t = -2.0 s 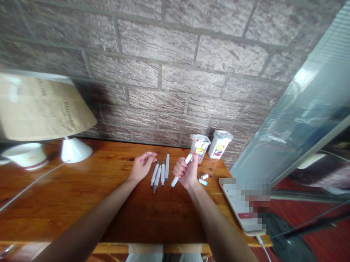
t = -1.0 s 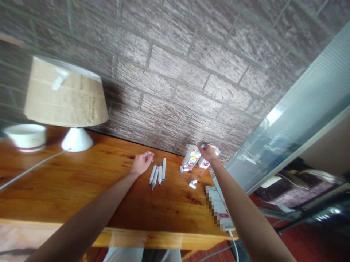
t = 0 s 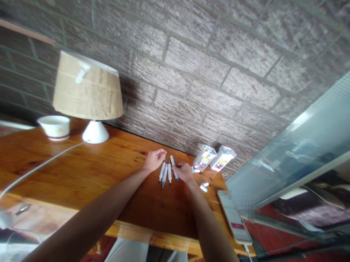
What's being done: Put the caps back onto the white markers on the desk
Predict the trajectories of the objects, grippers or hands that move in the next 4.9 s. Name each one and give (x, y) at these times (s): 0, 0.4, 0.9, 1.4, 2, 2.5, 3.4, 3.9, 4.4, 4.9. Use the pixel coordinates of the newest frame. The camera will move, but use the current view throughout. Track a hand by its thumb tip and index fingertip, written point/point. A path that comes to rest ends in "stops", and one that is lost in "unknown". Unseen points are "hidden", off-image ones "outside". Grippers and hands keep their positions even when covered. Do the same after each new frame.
white marker with green end: (174, 168) (188, 159) (200, 152) (225, 150) (215, 150) (212, 152) (224, 146) hidden hidden hidden
right hand: (174, 168)/(176, 171) (190, 158)/(188, 157) (201, 152)/(202, 149) (231, 150)/(230, 144) (221, 155)/(220, 142) (217, 155)/(217, 143) (223, 148)/(223, 151) (217, 152)/(217, 148) (216, 145)/(217, 146) (171, 165)/(174, 161)

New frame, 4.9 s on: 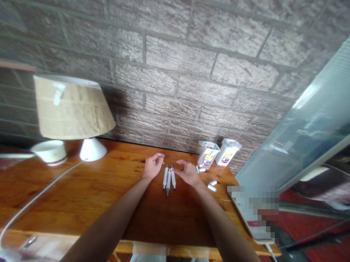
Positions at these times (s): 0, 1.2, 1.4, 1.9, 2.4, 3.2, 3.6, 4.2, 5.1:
white dual-tip marker: (173, 178) (166, 160) (162, 158) (163, 158) (169, 159) (180, 164) (186, 162) (167, 160) (167, 162)
white marker cap with teal end: (197, 170) hidden hidden (180, 168) (177, 172) (185, 173) (187, 170) (161, 172) hidden
left hand: (163, 155)/(164, 157) (168, 153)/(167, 157) (164, 150)/(163, 154) (163, 149)/(164, 154) (166, 153)/(166, 155) (173, 160)/(170, 170) (172, 159)/(174, 161) (166, 150)/(164, 157) (170, 170)/(163, 173)
right hand: (172, 167)/(175, 163) (183, 163)/(183, 162) (193, 169)/(194, 167) (178, 168)/(176, 164) (175, 172)/(171, 168) (178, 160)/(173, 167) (181, 158)/(177, 167) (184, 164)/(184, 167) (210, 189)/(209, 187)

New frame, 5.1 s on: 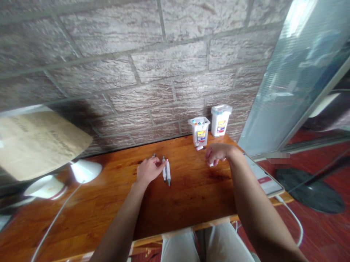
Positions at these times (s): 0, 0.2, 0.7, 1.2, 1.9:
white dual-tip marker: (153, 159) (153, 171) stops
white dual-tip marker: (164, 170) (160, 171) (159, 167) (150, 151) (159, 153)
white marker cap with turquoise end: (211, 164) (211, 164) (197, 165) (176, 166) (171, 163)
left hand: (167, 162)/(161, 167) (164, 162)/(160, 167) (162, 160)/(161, 162) (150, 150)/(148, 147) (157, 153)/(156, 149)
right hand: (211, 166)/(210, 164) (212, 165)/(209, 162) (199, 169)/(198, 167) (172, 163)/(172, 163) (168, 163)/(166, 163)

